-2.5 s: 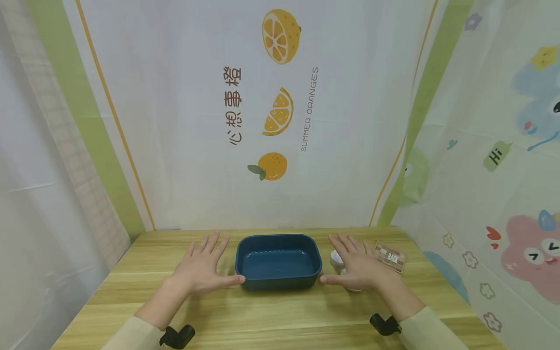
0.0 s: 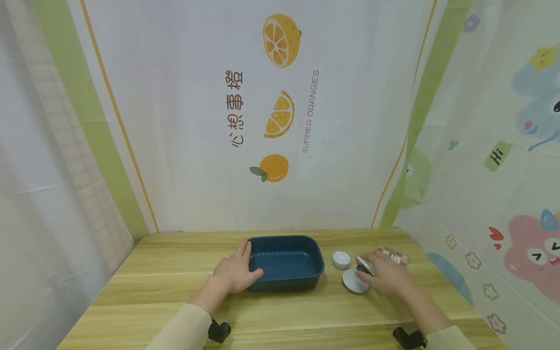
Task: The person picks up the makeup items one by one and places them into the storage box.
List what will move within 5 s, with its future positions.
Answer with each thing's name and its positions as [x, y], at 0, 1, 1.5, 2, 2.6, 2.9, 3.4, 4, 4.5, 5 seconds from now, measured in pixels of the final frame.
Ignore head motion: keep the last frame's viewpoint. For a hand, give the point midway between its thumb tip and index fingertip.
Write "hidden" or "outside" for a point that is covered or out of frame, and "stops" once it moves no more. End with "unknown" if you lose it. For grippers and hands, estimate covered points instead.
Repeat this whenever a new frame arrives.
small round white jar: [341, 260] [341, 260] [339, 260] [339, 260] [340, 258] [338, 258] [336, 251] [328, 245] [325, 240] [314, 239]
right hand: [354, 267] [340, 260] [336, 260] [335, 261] [336, 261] [335, 260] [331, 252] [323, 247] [321, 241] [310, 243]

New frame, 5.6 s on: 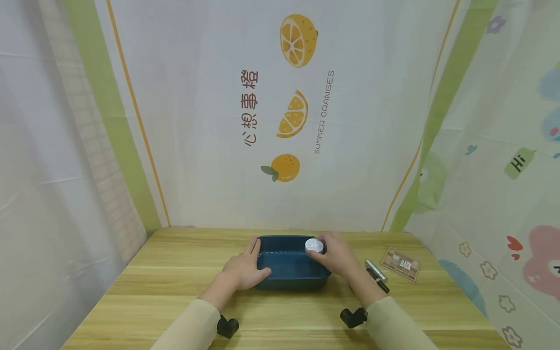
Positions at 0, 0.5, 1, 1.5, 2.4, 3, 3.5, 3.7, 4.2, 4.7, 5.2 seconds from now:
small round white jar: [314, 247] [310, 252] [310, 255] [309, 260] stops
right hand: [309, 250] [305, 254] [305, 256] [305, 261] [305, 259] [305, 254] [313, 246] [322, 244] [349, 247] [371, 262] [378, 272]

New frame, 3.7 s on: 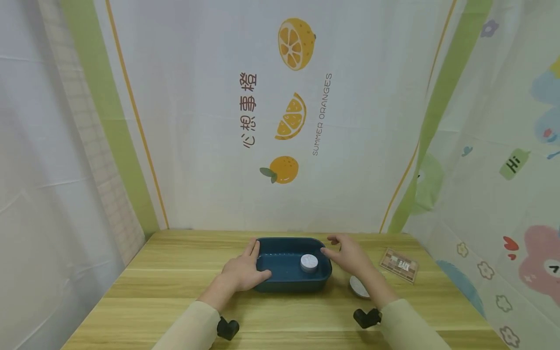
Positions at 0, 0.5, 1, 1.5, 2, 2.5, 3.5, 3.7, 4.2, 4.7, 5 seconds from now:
silver lipstick tube: [374, 271] [374, 271] [374, 271] [374, 271] [378, 270] [378, 267] [367, 257] [362, 254] [352, 249] [343, 248] [337, 246]
right hand: [320, 245] [348, 248] [370, 263] [376, 273] [382, 278] [382, 278] [368, 267] [365, 263] [355, 257] [344, 255] [339, 255]

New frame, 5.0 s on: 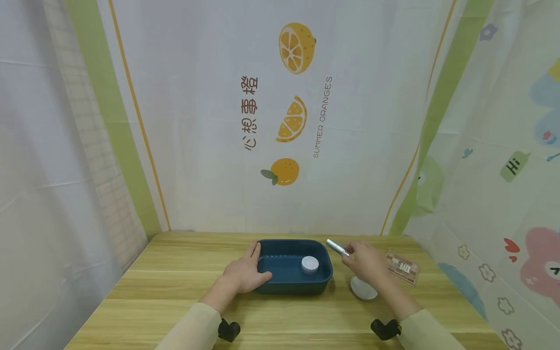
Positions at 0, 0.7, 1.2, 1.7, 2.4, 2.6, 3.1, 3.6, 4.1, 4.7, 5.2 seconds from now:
silver lipstick tube: [338, 248] [321, 250] [312, 255] [308, 261] [305, 265] [306, 268] [306, 273] [305, 278] [306, 281] hidden hidden
right hand: [340, 256] [324, 257] [316, 262] [312, 267] [310, 270] [310, 271] [311, 273] [310, 273] [310, 272] [310, 269] [323, 262]

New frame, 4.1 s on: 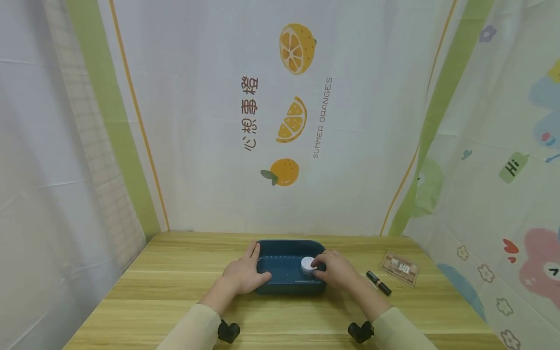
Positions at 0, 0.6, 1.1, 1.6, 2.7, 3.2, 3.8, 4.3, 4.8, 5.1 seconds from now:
black lipstick with gold band: [378, 283] [378, 283] [378, 283] [378, 283] [378, 283] [378, 282] [379, 282] [378, 277] [373, 269] [367, 264]
right hand: [310, 273] [310, 269] [322, 262] [344, 264] [377, 281] [378, 286] [378, 288] [379, 284] [372, 275] [367, 270]

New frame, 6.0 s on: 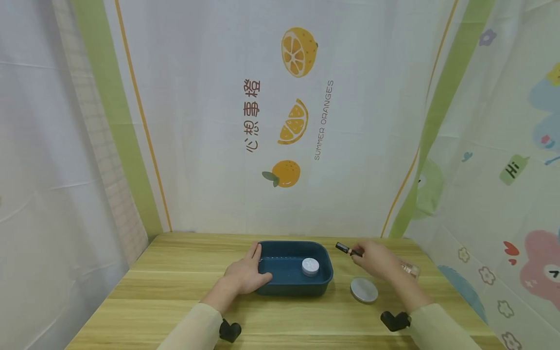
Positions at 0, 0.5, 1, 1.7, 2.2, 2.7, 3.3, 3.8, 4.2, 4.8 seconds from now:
black lipstick with gold band: [349, 251] [337, 248] [323, 247] [303, 253] [291, 262] [286, 269] [284, 280] [288, 281] stops
right hand: [348, 257] [336, 254] [323, 254] [303, 260] [290, 267] [286, 272] [281, 277] [290, 268] [307, 261] [330, 264]

